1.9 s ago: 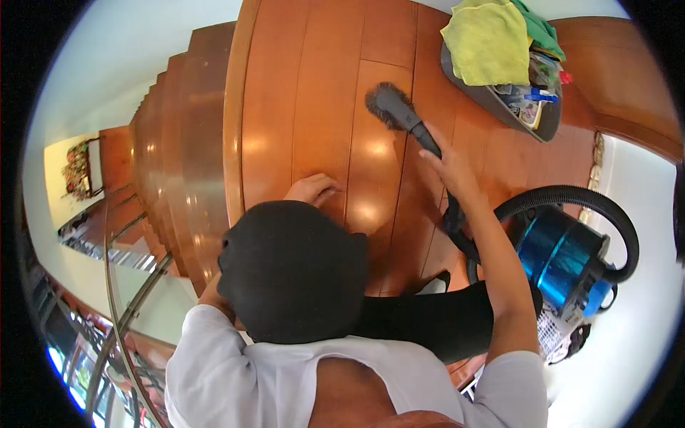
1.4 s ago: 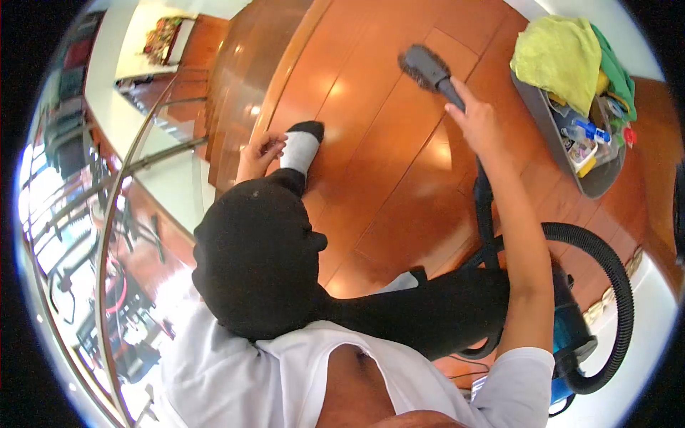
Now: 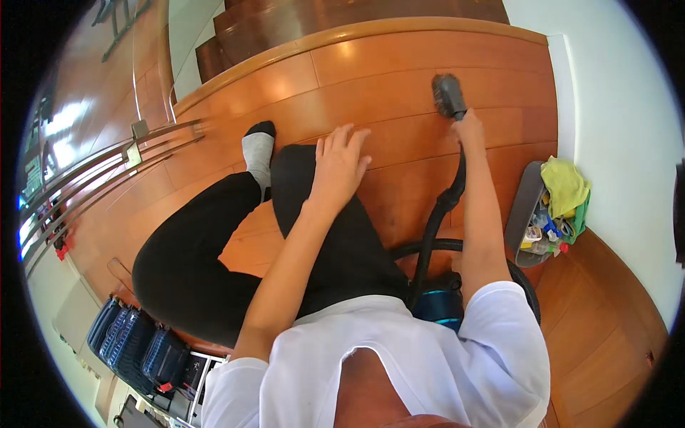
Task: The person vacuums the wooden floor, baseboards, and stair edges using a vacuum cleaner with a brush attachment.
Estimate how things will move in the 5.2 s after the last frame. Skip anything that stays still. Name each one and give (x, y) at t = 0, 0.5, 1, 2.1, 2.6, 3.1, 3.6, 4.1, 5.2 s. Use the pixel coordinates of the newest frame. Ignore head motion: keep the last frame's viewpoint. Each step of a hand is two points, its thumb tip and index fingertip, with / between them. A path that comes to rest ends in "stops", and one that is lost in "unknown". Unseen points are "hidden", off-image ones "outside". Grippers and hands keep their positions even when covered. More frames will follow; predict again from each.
black vacuum hose with brush attachment: (453, 103) (360, 85) (388, 75) (434, 55) (309, 74) (382, 52) (251, 87) (230, 95) (176, 113)
left hand: (365, 158)/(364, 129) (370, 97)/(372, 98) (381, 86)/(398, 92) (452, 74)/(444, 77) (331, 77)/(331, 83) (405, 70)/(395, 72) (270, 85)/(273, 90) (250, 85)/(254, 89) (185, 97)/(189, 100)
right hand: (455, 125)/(461, 119) (374, 96)/(382, 95) (393, 87)/(406, 72) (418, 122)/(432, 118) (339, 147)/(350, 131) (380, 131)/(393, 123) (298, 147)/(300, 125) (284, 133)/(283, 114) (223, 116)/(218, 103)

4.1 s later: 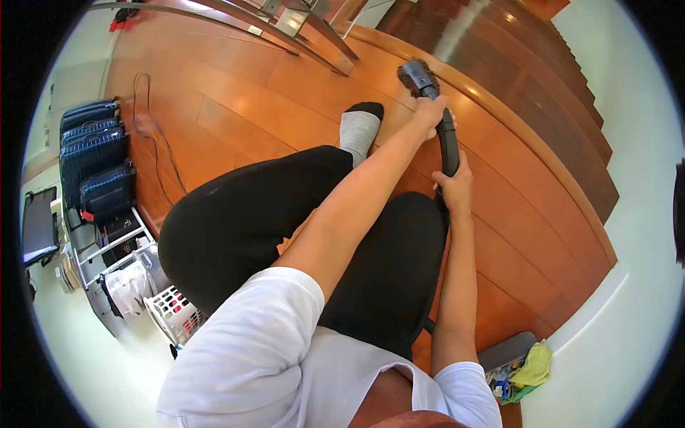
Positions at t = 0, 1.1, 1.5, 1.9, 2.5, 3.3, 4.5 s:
black vacuum hose with brush attachment: (425, 85) (356, 34) (368, 36) (429, 67) (545, 173) (397, 106) (397, 86)
left hand: (446, 98)/(443, 104) (376, 31)/(376, 37) (387, 35)/(388, 41) (451, 76)/(450, 83) (550, 194)/(540, 186) (421, 111)/(422, 119) (426, 102)/(413, 104)
right hand: (437, 173)/(448, 155) (399, 93)/(404, 76) (400, 102)/(407, 88) (447, 152)/(457, 134) (507, 244)/(522, 234) (434, 187)/(442, 161) (405, 183)/(417, 169)

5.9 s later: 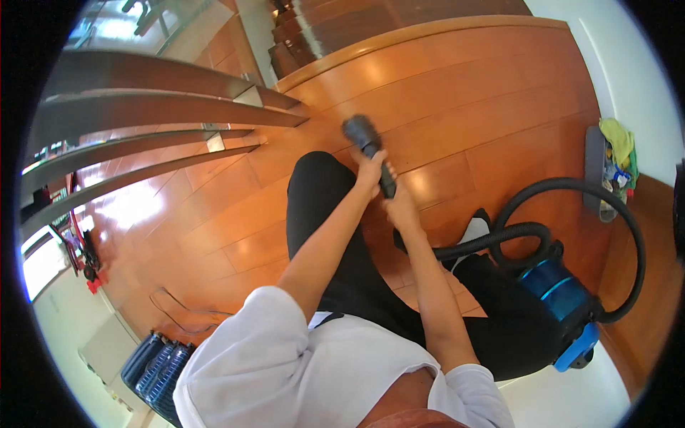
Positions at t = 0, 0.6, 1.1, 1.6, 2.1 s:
black vacuum hose with brush attachment: (367, 141) (423, 139) (456, 123) (446, 163) (423, 178)
left hand: (387, 151)/(383, 156) (438, 158)/(430, 159) (467, 142)/(456, 140) (447, 190)/(437, 180) (432, 201)/(424, 196)
right hand: (384, 201)/(392, 179) (418, 201)/(428, 185) (440, 178)/(448, 170) (416, 212)/(429, 207) (405, 234)/(419, 221)

